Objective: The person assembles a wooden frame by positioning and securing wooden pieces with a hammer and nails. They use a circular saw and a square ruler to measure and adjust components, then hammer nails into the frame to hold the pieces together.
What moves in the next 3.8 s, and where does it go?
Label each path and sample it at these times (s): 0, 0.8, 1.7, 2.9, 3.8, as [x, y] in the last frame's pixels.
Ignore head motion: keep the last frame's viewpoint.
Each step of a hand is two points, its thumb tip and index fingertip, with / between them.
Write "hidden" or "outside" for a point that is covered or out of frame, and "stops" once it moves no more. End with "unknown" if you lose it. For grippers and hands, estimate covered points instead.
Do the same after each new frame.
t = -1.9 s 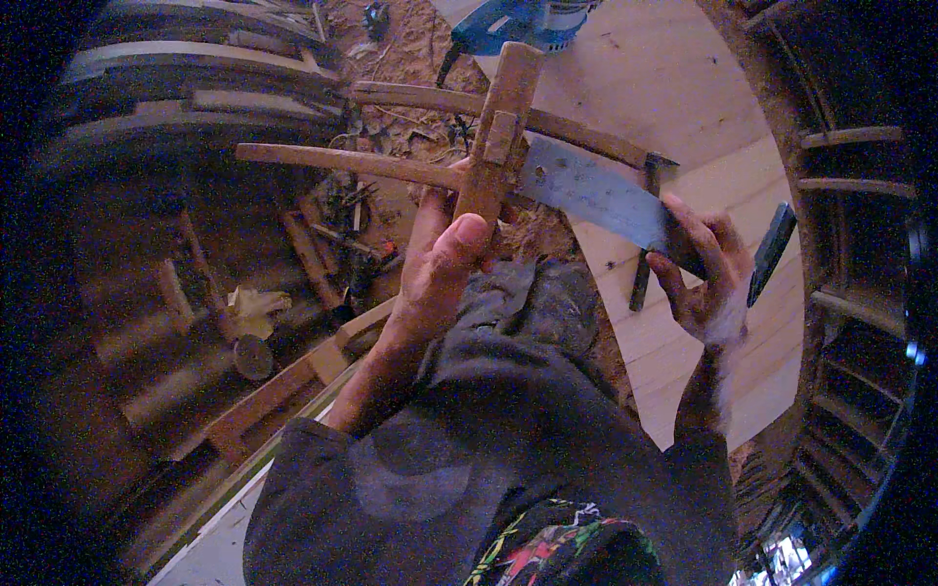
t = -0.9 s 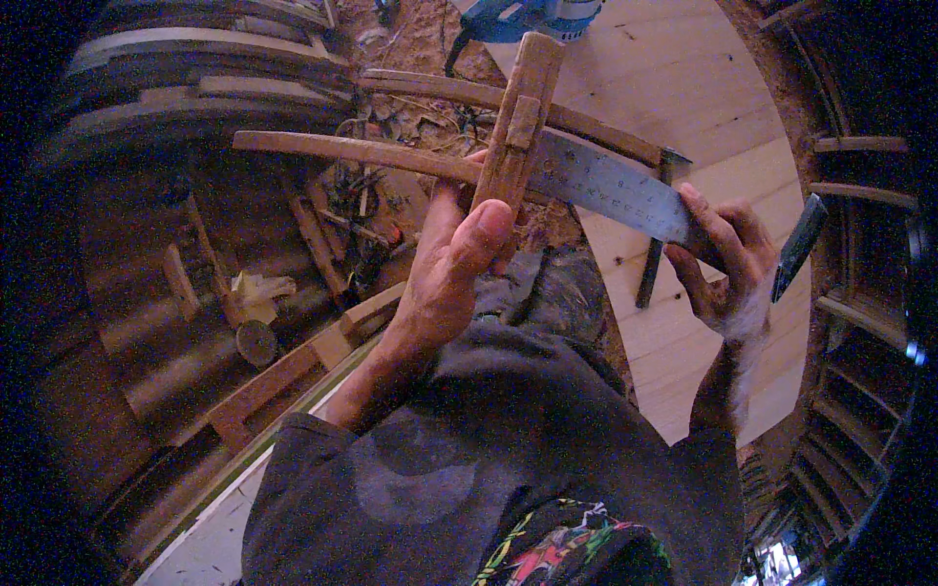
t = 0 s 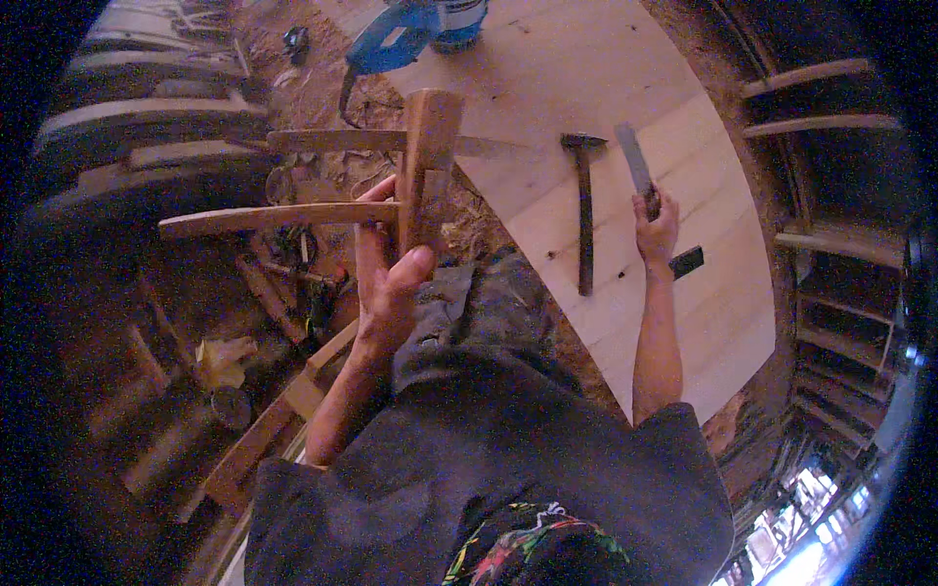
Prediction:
wooden marking gauge with two beams: [425, 176] [425, 125] [411, 93] [472, 109] [491, 95]
steel try square with black handle: [651, 202] [653, 202] [653, 202] [625, 158] [617, 126]
hammer with dark handle: [585, 205] [592, 183] [588, 165] [622, 121] [622, 121]
left hand: [428, 245]/[397, 179] [413, 174]/[443, 147] [399, 150]/[427, 131] [458, 148]/[459, 137] [472, 127]/[476, 121]
right hand: [636, 196]/[655, 188] [579, 197]/[584, 175] [567, 162]/[577, 152] [612, 184]/[611, 123] [604, 156]/[606, 103]

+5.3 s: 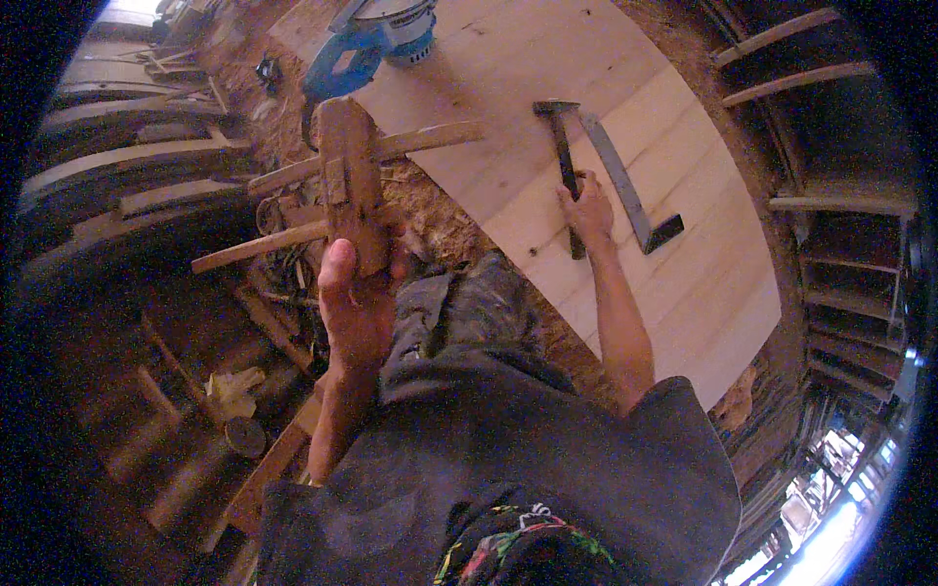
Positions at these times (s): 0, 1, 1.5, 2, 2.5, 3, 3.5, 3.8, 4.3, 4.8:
wooden marking gauge with two beams: [352, 185] [359, 164] [369, 157] [383, 177] [383, 175] [389, 186] [403, 178] [409, 173] [415, 168] [419, 168]
steel try square with black handle: [624, 188] [624, 188] [624, 188] [636, 197] [574, 193] [578, 193] [585, 197] [587, 190] stops
hammer with dark handle: [567, 173] [481, 216] [575, 185] [572, 203] stops
left hand: [336, 248]/[370, 208] [328, 215]/[383, 172] [346, 217]/[390, 177] [355, 217]/[393, 202] [369, 222]/[400, 208] [363, 244]/[395, 206] [378, 240]/[397, 196] [388, 238]/[402, 196] [398, 227]/[411, 196] [405, 233]/[419, 201]
right hand: [560, 187]/[581, 173] [503, 271]/[510, 225] [552, 192]/[568, 170] [631, 195]/[649, 194] [577, 208]/[575, 160] [589, 223]/[586, 164] [593, 223]/[584, 163] [597, 218]/[590, 161] stops

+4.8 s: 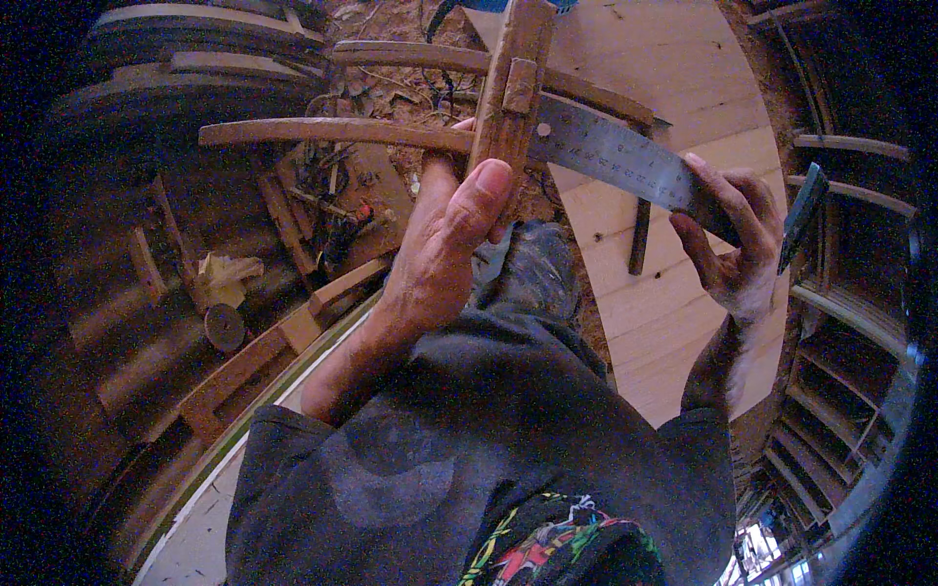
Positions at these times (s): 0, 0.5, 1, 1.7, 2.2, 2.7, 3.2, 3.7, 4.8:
wooden marking gauge with two beams: [513, 103] [516, 105] [509, 103] [454, 109] [455, 135] [418, 187] [371, 194] [338, 169] [371, 281]
steel try square with black handle: [683, 185] [685, 187] [680, 182] [733, 163] [690, 213] stops
hammer with dark handle: [643, 196] [643, 196] [643, 196] [643, 196] [643, 196] [643, 196] [636, 187] [549, 114] [551, 164]
left hand: [486, 163]/[497, 140] [488, 164]/[498, 147] [483, 162]/[498, 145] [415, 167]/[454, 162] [410, 195]/[453, 182] [380, 215]/[356, 185] [338, 192]/[360, 171] [308, 178]/[325, 149] [349, 287]/[355, 273]
right hand: [676, 219]/[692, 156] [685, 216]/[695, 159] [682, 213]/[691, 154] [718, 177]/[734, 160] [625, 167]/[629, 153] [451, 203]/[450, 168] [627, 213]/[645, 203] [559, 214]/[565, 181] [581, 229]/[585, 207]

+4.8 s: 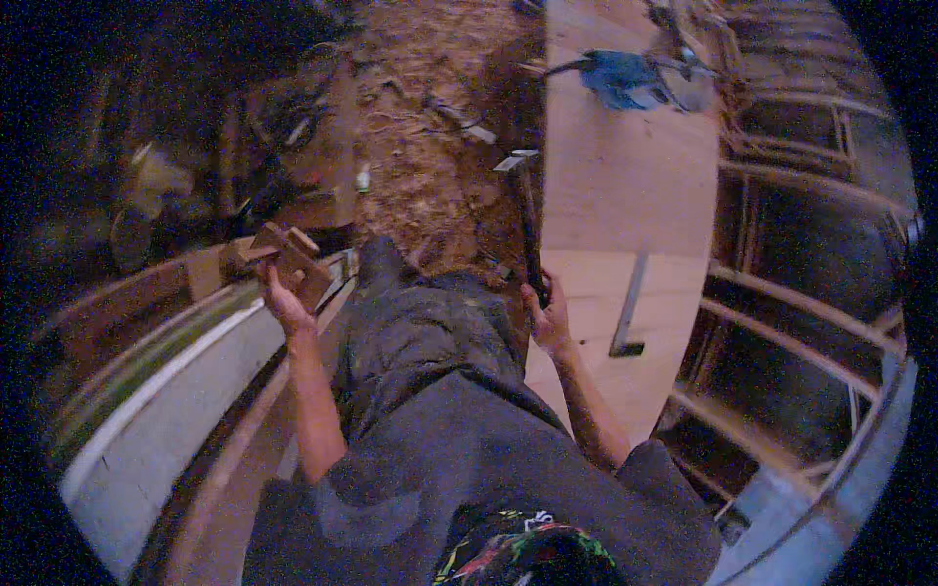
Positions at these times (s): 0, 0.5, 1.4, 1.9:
wooden marking gauge with two beams: [293, 264] [374, 200] [573, 256] [581, 245]
hammer with dark handle: [529, 223] [657, 279] [580, 170] [580, 170]
left hand: [269, 263]/[278, 249] [373, 195]/[362, 181] [522, 284]/[520, 267] [568, 314]/[569, 298]
right hand: [524, 287]/[534, 268] [641, 301]/[641, 309] [559, 271]/[585, 250] [557, 262]/[587, 237]

